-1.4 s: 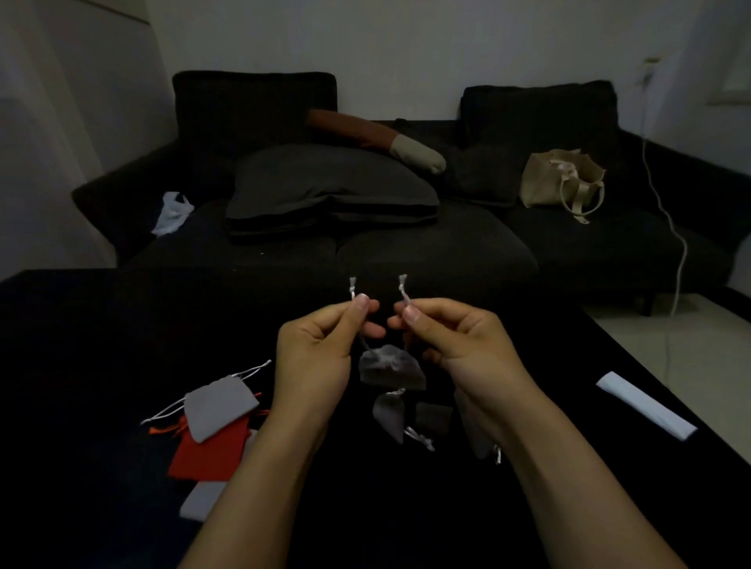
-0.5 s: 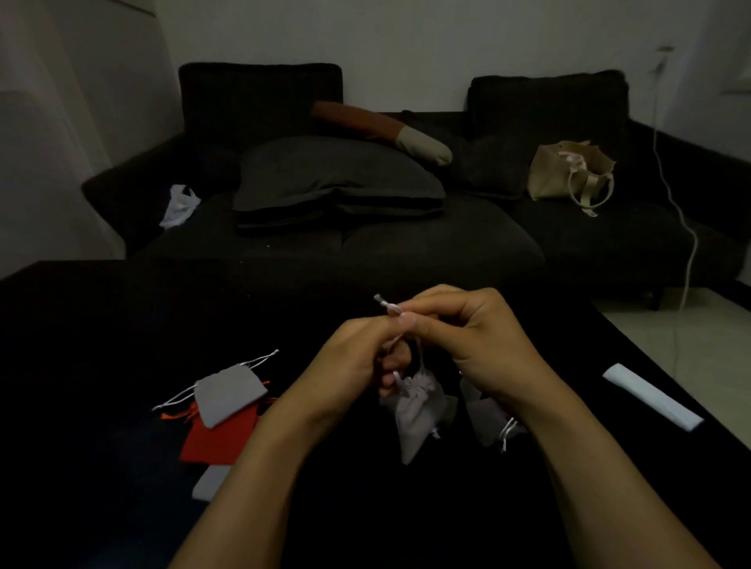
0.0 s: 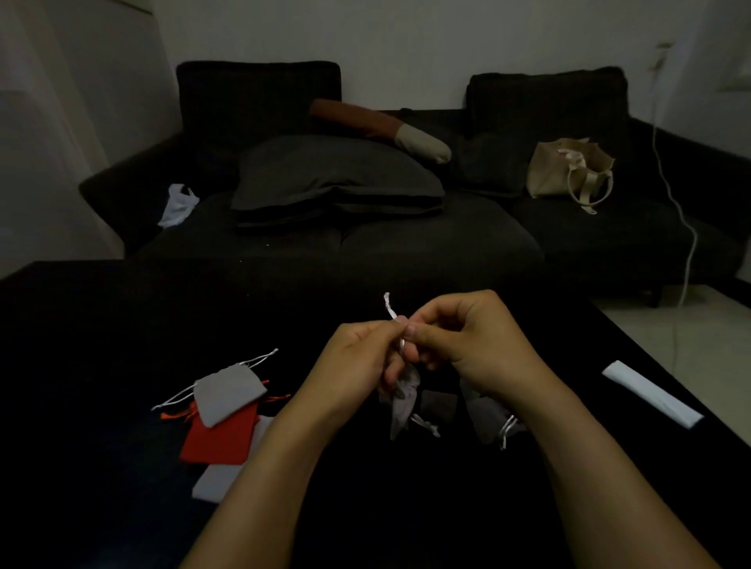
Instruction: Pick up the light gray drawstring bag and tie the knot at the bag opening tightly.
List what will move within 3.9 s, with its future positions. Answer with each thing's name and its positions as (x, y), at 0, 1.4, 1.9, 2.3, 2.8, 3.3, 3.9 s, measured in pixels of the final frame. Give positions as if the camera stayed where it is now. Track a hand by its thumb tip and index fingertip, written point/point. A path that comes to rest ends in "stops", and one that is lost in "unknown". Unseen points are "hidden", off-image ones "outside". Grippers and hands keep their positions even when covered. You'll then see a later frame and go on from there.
light gray drawstring bag: (404, 399) (427, 405) (383, 399) (382, 391) (387, 345) (361, 372) (389, 356)
left hand: (404, 312)/(423, 356) (392, 310)/(403, 306) (381, 298)/(392, 298) (385, 298)/(398, 298) (316, 272)/(329, 277) (317, 273)/(343, 280) (377, 348)/(371, 336)
right hand: (405, 329)/(403, 335) (399, 327)/(399, 312) (406, 292)/(375, 305) (395, 302)/(385, 309) (442, 272)/(441, 281) (380, 331)/(388, 333) (378, 326)/(392, 349)

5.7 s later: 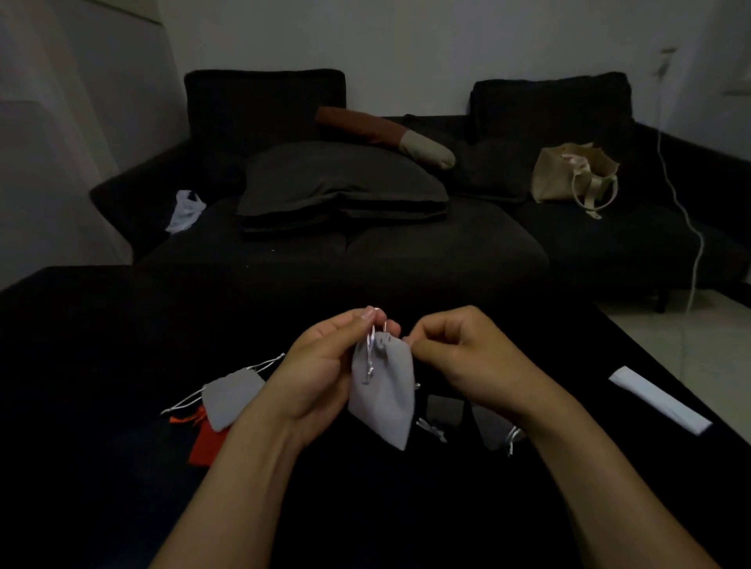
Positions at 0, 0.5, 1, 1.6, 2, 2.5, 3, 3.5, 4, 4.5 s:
light gray drawstring bag: (384, 387) (394, 360) (398, 375) (382, 405) (374, 406) (377, 422) (374, 418) (388, 391) (370, 398) (409, 426)
left hand: (375, 317)/(391, 319) (368, 307)/(386, 306) (369, 303)/(391, 309) (390, 330)/(402, 334) (378, 331)/(397, 332) (388, 348)/(401, 347) (387, 344)/(398, 344) (369, 332)/(376, 309) (376, 336)/(385, 327) (396, 348)/(398, 311)
right hand: (401, 343)/(402, 365) (408, 300)/(403, 311) (416, 296)/(418, 319) (401, 341)/(394, 372) (399, 338)/(395, 342) (391, 353)/(390, 345) (400, 338)/(398, 344) (410, 337)/(394, 318) (392, 348)/(384, 343) (406, 340)/(398, 334)

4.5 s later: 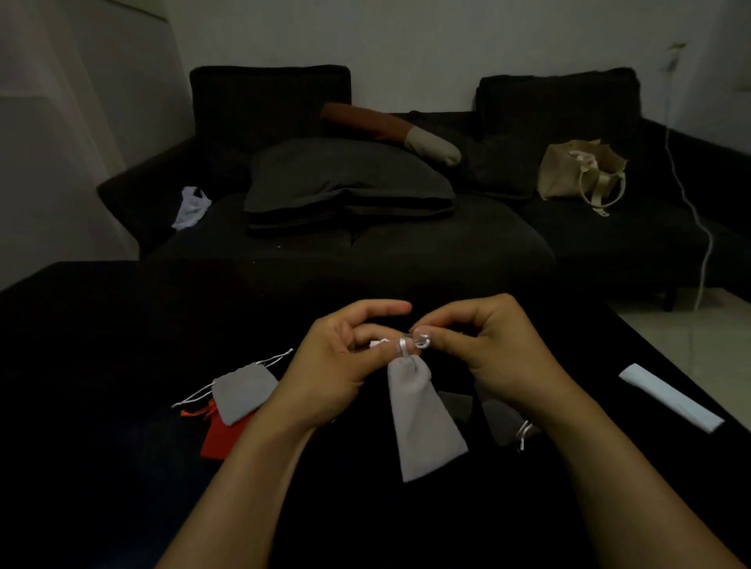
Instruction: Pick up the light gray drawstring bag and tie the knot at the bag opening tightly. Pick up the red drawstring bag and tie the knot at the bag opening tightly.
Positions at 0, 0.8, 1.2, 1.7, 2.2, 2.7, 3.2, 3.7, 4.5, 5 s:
light gray drawstring bag: (422, 420) (428, 377) (429, 383) (413, 392) (412, 400) (438, 402) (421, 390) (412, 363) (399, 443) (402, 444)
red drawstring bag: (222, 438) (222, 438) (222, 438) (222, 438) (222, 438) (222, 438) (222, 438) (222, 438) (222, 438) (153, 469)
flat gray pouch with white strings: (244, 392) (244, 392) (244, 392) (244, 392) (244, 392) (244, 392) (244, 392) (244, 392) (244, 392) (218, 399)
left hand: (410, 342)/(411, 306) (402, 320)/(414, 311) (405, 320)/(411, 307) (400, 328)/(412, 316) (402, 334)/(408, 320) (413, 346)/(429, 325) (407, 331)/(420, 324) (391, 316)/(398, 316) (285, 458)/(287, 383) (238, 450)/(212, 403)
right hand: (418, 335)/(411, 328) (414, 323)/(412, 325) (408, 329)/(399, 335) (413, 336)/(393, 352) (413, 328)/(395, 342) (419, 322)/(406, 343) (415, 316)/(405, 329) (438, 304)/(448, 327) (396, 407)/(383, 388) (231, 447)/(241, 418)

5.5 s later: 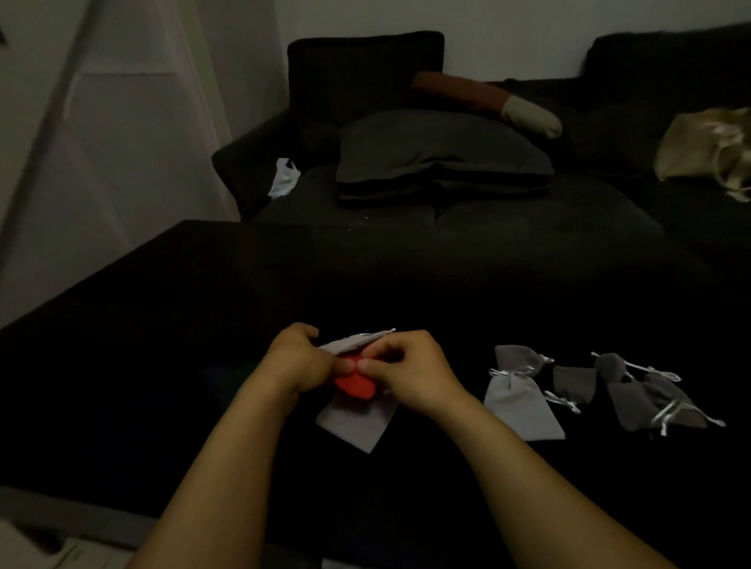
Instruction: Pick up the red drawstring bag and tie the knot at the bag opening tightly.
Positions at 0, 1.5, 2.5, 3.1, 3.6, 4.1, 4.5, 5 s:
red drawstring bag: (356, 380) (630, 283) (642, 316) (681, 353) (659, 378) (666, 362) (624, 324) (636, 321)
flat gray pouch with white strings: (350, 343) (367, 361) stops
left hand: (352, 365)/(322, 338) (514, 231)/(542, 237) (490, 230)/(523, 245) (569, 271)/(588, 291) (568, 279)/(595, 302) (577, 290)/(584, 281) (562, 271)/(568, 259) (570, 262)/(578, 259)
right hand: (363, 366)/(361, 358) (614, 253)/(612, 234) (624, 237)/(606, 237) (584, 258)/(582, 254) (587, 283)/(575, 279) (563, 313)/(558, 319) (580, 256)/(552, 292) (578, 265)/(560, 268)

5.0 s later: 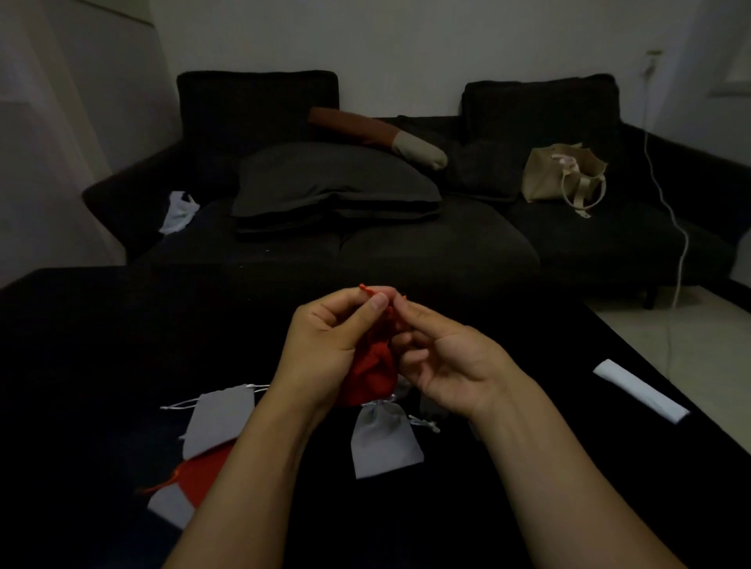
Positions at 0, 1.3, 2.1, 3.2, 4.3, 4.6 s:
red drawstring bag: (371, 370) (397, 364) (360, 377) (368, 384) (357, 371) (355, 362)
left hand: (382, 300)/(395, 295) (364, 355)/(374, 348) (367, 318)/(382, 328) (362, 329)/(375, 330) (358, 312)/(366, 304) (355, 313)/(357, 301)
right hand: (393, 302)/(381, 305) (377, 333)/(389, 360) (382, 342)/(379, 348) (379, 326)/(375, 328) (376, 334)/(369, 336) (377, 334)/(368, 335)

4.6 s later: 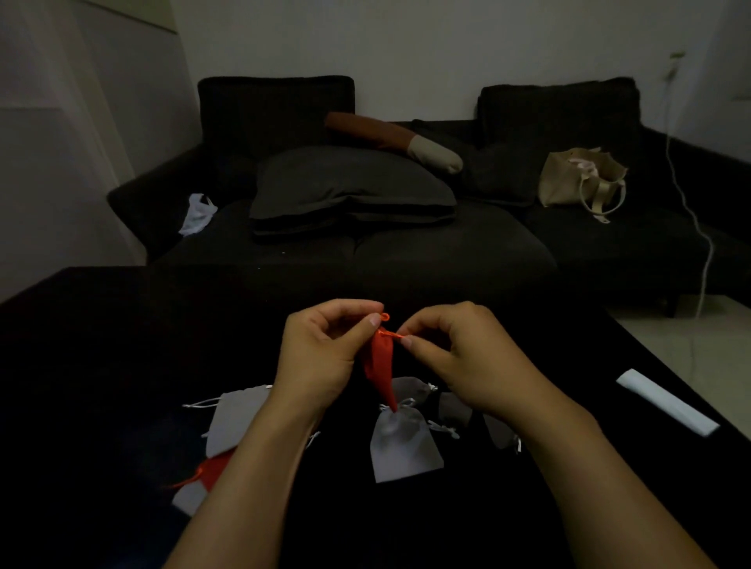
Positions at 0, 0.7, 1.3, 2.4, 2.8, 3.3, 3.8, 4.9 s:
red drawstring bag: (379, 366) (414, 386) (414, 374) (419, 387) (422, 391) (426, 389) (424, 400) (392, 373)
left hand: (379, 318)/(381, 305) (398, 333)/(398, 300) (402, 318)/(409, 317) (405, 339)/(410, 325) (409, 340)/(414, 331) (413, 339)/(423, 332) (415, 345)/(420, 346) (383, 323)/(395, 326)
right hand: (401, 339)/(391, 339) (408, 325)/(403, 321) (410, 327)/(404, 326) (406, 328)/(395, 345) (407, 331)/(398, 339) (411, 328)/(409, 334) (408, 336)/(407, 342) (410, 322)/(406, 332)

